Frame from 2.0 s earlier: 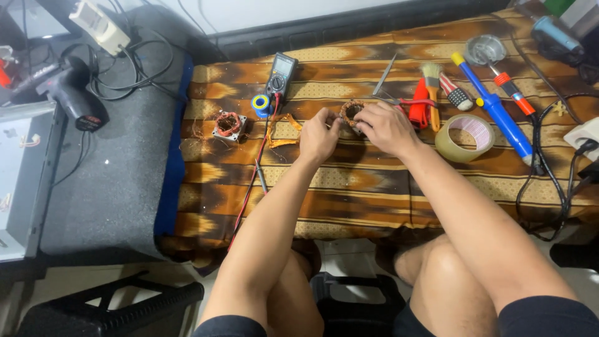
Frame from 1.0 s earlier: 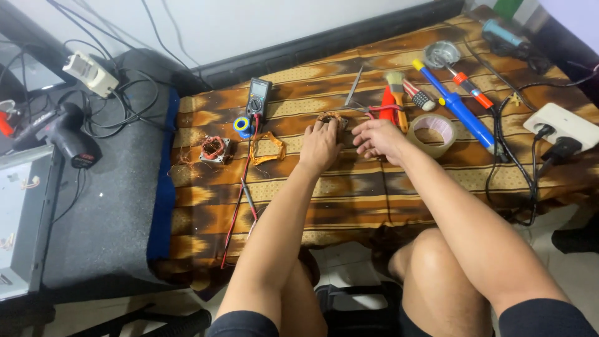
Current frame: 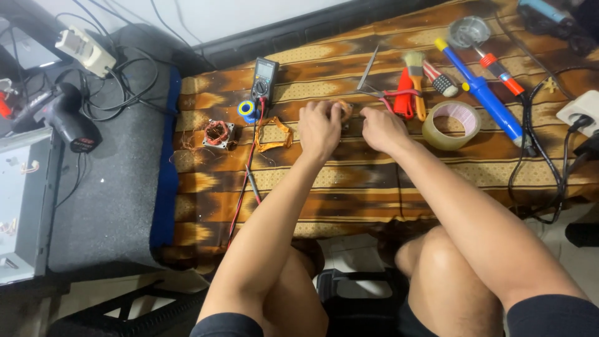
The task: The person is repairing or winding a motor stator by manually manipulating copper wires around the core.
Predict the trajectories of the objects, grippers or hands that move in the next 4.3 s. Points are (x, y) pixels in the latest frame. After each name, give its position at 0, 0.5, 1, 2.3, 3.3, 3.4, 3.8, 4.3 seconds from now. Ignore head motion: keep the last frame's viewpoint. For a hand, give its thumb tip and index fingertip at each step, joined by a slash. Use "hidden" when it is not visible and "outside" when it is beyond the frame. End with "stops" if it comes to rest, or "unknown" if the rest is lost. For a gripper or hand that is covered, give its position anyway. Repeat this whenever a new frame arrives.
left hand: (341, 106)/(335, 109) (366, 118)/(363, 119) (355, 107)/(354, 109) (338, 130)/(335, 118) (346, 114)/(342, 114) stops
right hand: (368, 120)/(362, 119) (368, 120)/(367, 119) (354, 106)/(348, 102) (363, 128)/(364, 128) (355, 123)/(357, 126) stops

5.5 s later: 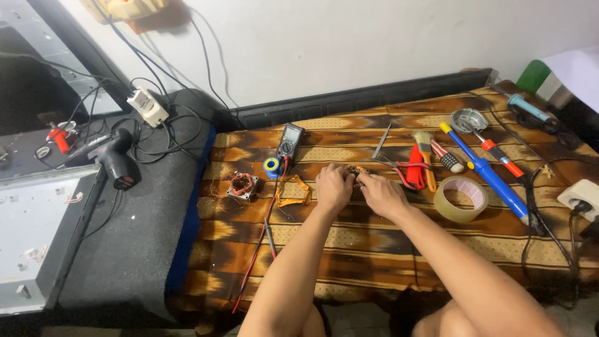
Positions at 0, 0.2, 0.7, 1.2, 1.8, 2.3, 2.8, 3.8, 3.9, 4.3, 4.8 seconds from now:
left hand: (353, 177)/(348, 179) (353, 177)/(347, 179) (355, 177)/(350, 177) (359, 178)/(354, 178) (362, 180)/(356, 183) (358, 180)/(356, 181) (358, 181)/(356, 182) (356, 178)/(354, 179) (356, 177)/(353, 178) (355, 176)/(353, 176) (354, 189)/(353, 189)
right hand: (364, 188)/(357, 180) (364, 189)/(360, 179) (367, 189)/(367, 189) (365, 182)/(363, 183) (362, 181)/(361, 182) (360, 186)/(361, 180) (365, 184)/(363, 183) (365, 185)/(360, 178) (364, 185)/(361, 178) (360, 184)/(362, 182) (366, 182)/(367, 181)

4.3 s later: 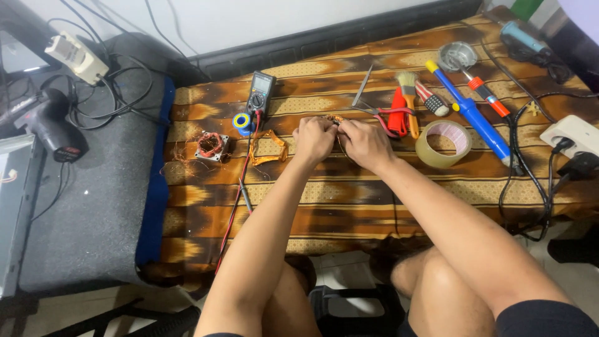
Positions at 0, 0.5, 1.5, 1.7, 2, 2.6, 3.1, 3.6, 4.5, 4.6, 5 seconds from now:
round copper-wound motor stator: (335, 123) (333, 124) (334, 126) (333, 128) (331, 129) (321, 132) (324, 131) stops
thin copper wire strand: (342, 150) (350, 162) hidden hidden hidden hidden hidden hidden hidden hidden hidden
left hand: (336, 127)/(334, 128) (335, 142)/(335, 143) (333, 149)/(325, 113) (332, 148)/(325, 119) (332, 150)/(322, 119) (326, 153)/(313, 119) stops
right hand: (341, 136)/(343, 134) (348, 133)/(349, 132) (338, 130)/(343, 137) (336, 135)/(341, 136) (339, 136)/(341, 136) (333, 134)/(326, 132) (338, 132)/(337, 135) (342, 136)/(340, 138) (339, 131)/(341, 140) stops

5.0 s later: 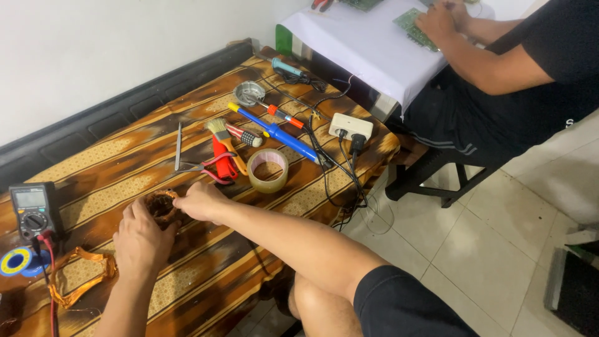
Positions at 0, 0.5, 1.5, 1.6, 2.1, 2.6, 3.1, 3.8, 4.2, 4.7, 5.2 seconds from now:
round copper-wound motor stator: (162, 207) (162, 207) (160, 208) (161, 209) (159, 209) (163, 205) (160, 206) (165, 199) (169, 199) stops
left hand: (173, 227)/(141, 202) (177, 224)/(143, 204) (176, 223)/(143, 209) (177, 222)/(144, 209) (173, 224)/(144, 208) (175, 226)/(142, 203) (177, 226)/(143, 203) (182, 220)/(151, 199) (185, 218)/(148, 197) stops
right hand: (174, 204)/(186, 214) (175, 204)/(188, 212) (171, 202)/(180, 209) (171, 204)/(181, 212) (177, 201)/(180, 203) (178, 202)/(188, 207) (176, 202)/(169, 204) (184, 199)/(183, 198) (183, 195)/(188, 198) (180, 202)/(181, 202) (182, 197)/(189, 201)

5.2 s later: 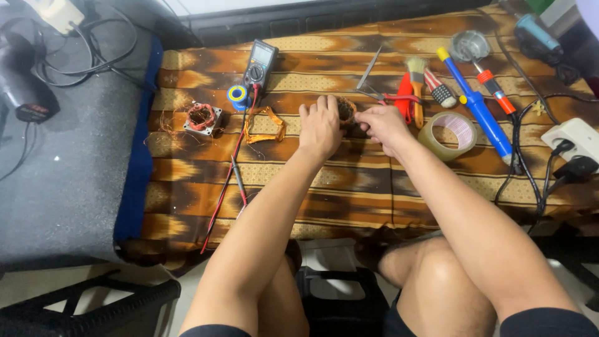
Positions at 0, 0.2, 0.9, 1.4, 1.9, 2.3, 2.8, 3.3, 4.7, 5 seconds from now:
thin copper wire strand: hidden hidden hidden hidden hidden (360, 117) (373, 106) (373, 92) hidden hidden
left hand: (340, 134)/(329, 98) (340, 134)/(329, 99) (342, 132)/(330, 98) (335, 120)/(331, 97) (349, 122)/(344, 111) (354, 116)/(345, 116) (368, 111)/(365, 109) (368, 81)/(367, 87) (330, 91)/(330, 97) (398, 125)/(407, 93)
right hand: (355, 114)/(357, 120) (357, 117)/(356, 118) (361, 116)/(359, 125) (357, 117)/(358, 119) (364, 119)/(363, 115) (367, 119)/(367, 117) (379, 112)/(378, 108) (378, 98)/(374, 94) (453, 84)/(449, 85) (399, 118)/(398, 112)

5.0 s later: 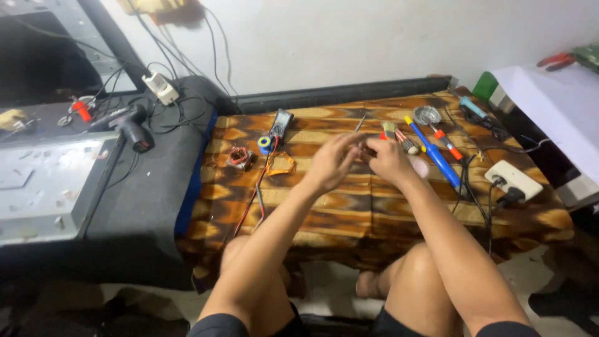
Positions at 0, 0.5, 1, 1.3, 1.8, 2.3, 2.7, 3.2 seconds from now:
left hand: (352, 147)/(357, 131) (280, 200)/(283, 211) (339, 199)/(339, 203) (250, 225)/(249, 240) (334, 192)/(339, 192) (261, 225)/(256, 221) (313, 191)/(318, 195) (234, 239)/(233, 244)
right hand: (363, 151)/(362, 148) (427, 174)/(427, 174) (347, 201)/(345, 200) (408, 188)/(407, 188) (342, 194)/(341, 195) (391, 163)/(394, 163) (326, 187)/(328, 188) (429, 147)/(425, 144)

